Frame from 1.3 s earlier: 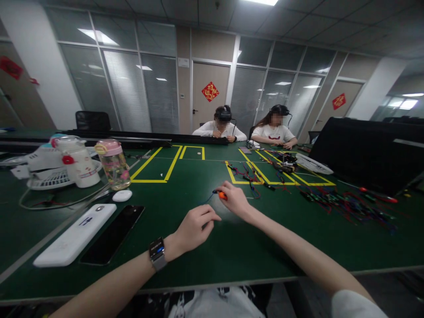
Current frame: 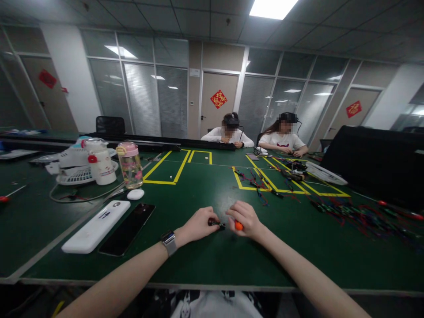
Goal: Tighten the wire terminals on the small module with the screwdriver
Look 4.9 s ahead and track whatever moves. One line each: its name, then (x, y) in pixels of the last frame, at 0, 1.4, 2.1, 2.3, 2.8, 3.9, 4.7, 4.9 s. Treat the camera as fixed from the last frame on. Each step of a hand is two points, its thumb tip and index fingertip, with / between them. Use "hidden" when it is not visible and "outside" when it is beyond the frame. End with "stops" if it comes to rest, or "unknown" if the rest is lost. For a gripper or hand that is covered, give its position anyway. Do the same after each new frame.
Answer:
orange and black screwdriver: (238, 225) (241, 208) (241, 208) (241, 209) (230, 207) (223, 200) (218, 201) (216, 201)
left hand: (219, 227)/(219, 228) (220, 227)/(222, 227) (221, 227)/(221, 227) (221, 227)/(221, 226) (220, 227)/(221, 226) (210, 192)/(214, 187) (224, 188)/(231, 190) (222, 185)/(225, 188)
right hand: (231, 218)/(226, 217) (245, 194)/(242, 206) (246, 194)/(242, 206) (246, 194)/(242, 206) (228, 192)/(232, 205) (218, 185)/(223, 199) (216, 219)/(218, 215) (223, 230)/(220, 224)

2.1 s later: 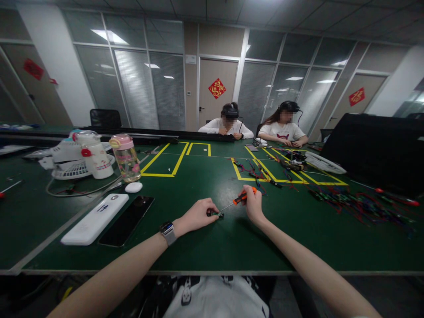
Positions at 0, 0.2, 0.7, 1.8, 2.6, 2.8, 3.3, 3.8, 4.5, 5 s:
orange and black screwdriver: (239, 199) (239, 199) (228, 198) (221, 191) (216, 192) (213, 192) (219, 197) (223, 191) (216, 194) (217, 193)
left hand: (219, 217)/(219, 217) (219, 217)/(220, 216) (218, 217)/(219, 216) (208, 183)/(212, 178) (222, 179)/(229, 181) (219, 176)/(223, 179) (227, 180)/(233, 186) (233, 191)/(236, 190) (225, 182)/(224, 184) (224, 178)/(229, 178)
right hand: (244, 185)/(240, 196) (244, 185)/(240, 196) (226, 183)/(229, 196) (216, 177)/(221, 190) (215, 209)/(216, 205) (221, 220)/(219, 214) (219, 217)/(219, 216) stops

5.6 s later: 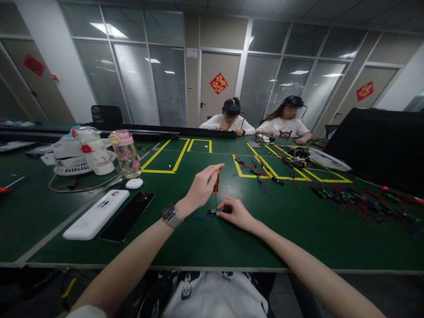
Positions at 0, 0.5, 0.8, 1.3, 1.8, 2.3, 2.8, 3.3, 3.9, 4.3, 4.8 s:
left hand: (219, 173)/(227, 167) (228, 181)/(229, 178) (222, 175)/(231, 173) (229, 181)/(230, 177) (220, 174)/(228, 168) (223, 178)/(227, 175) (225, 179)/(226, 176) (221, 175)/(227, 166) (221, 179)/(231, 172) (226, 182)/(230, 177) (219, 179)/(229, 174)

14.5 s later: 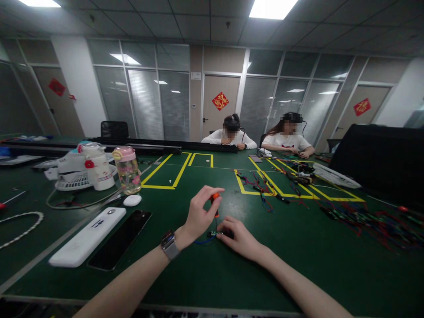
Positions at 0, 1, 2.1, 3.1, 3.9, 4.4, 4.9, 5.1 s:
right hand: (220, 236)/(218, 236) (220, 238)/(218, 235) (213, 240)/(214, 235) (209, 237)/(215, 234) (209, 239)/(215, 234) (210, 238)/(215, 234) (211, 238)/(215, 234) (214, 242)/(213, 234)

